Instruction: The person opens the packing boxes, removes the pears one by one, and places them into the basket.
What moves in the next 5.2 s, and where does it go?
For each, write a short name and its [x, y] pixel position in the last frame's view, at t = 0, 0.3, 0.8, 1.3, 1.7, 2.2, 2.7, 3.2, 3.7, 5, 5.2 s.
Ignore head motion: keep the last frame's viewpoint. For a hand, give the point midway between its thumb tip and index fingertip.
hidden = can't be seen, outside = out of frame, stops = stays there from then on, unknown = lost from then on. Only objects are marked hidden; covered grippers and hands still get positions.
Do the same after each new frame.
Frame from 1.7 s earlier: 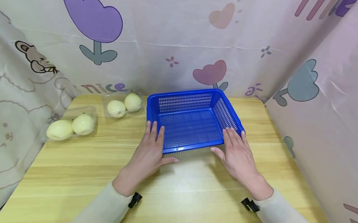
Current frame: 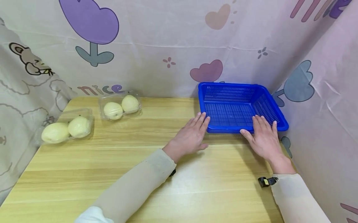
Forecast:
clear plastic clamshell box: [121, 107] [121, 107] [121, 107] [121, 107] [121, 107] [121, 107] [121, 107] [119, 106] [120, 107] [148, 123] [154, 127]
pale yellow pear: [130, 104] [130, 104] [130, 104] [130, 104] [130, 104] [130, 104] [130, 104] [130, 104] [130, 104] [158, 122] [163, 126]
left hand: [206, 132] [206, 132] [205, 131] [202, 131] [190, 125] [163, 119] [126, 112] [119, 110] [119, 110] [145, 130] [150, 133]
right hand: [246, 123] [247, 122] [246, 122] [239, 123] [225, 124] [211, 127] [205, 128] [201, 127] [201, 127] [192, 125] [187, 127]

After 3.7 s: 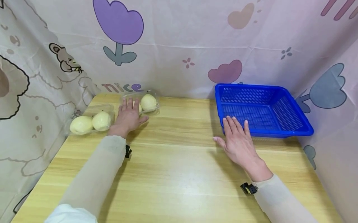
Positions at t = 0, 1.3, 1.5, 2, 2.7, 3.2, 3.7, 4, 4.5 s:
clear plastic clamshell box: [140, 104] [166, 121] [171, 124] [181, 131] [181, 137] stops
pale yellow pear: [148, 103] [174, 121] [179, 125] [188, 132] [189, 137] stops
left hand: [137, 107] [161, 128] [166, 131] [176, 140] [176, 146] [176, 146] [173, 143] [161, 135] [155, 138]
right hand: [217, 128] [208, 126] [202, 127] [187, 136] unknown

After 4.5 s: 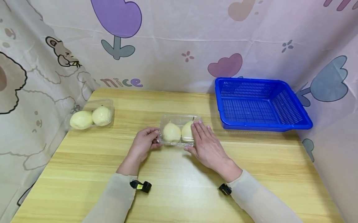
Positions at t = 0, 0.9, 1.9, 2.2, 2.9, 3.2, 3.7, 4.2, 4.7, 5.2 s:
left hand: [155, 132] [155, 141] [172, 147] [174, 146] [174, 145] [174, 146] [173, 145] [173, 146] [180, 147] [182, 147]

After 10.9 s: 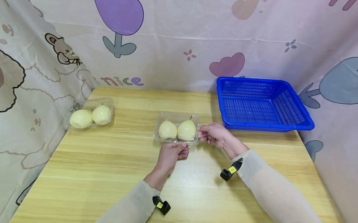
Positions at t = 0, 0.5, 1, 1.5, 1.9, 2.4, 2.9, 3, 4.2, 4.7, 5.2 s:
right hand: [195, 132] [195, 132] [195, 132] [196, 131] [195, 126] [195, 126] [194, 122] [195, 121] [199, 106] [199, 102] [200, 99]

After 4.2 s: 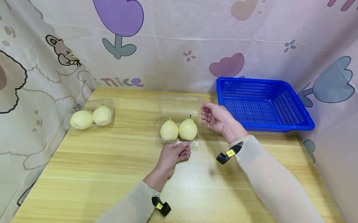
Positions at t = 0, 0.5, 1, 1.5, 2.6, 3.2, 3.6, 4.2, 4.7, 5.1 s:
left hand: [185, 146] [185, 146] [185, 146] [185, 146] [170, 137] [158, 127] [161, 131] unknown
right hand: [199, 107] [199, 102] [199, 100] [199, 99] [198, 104] [193, 110] [191, 114] [186, 122] [184, 129] [185, 129]

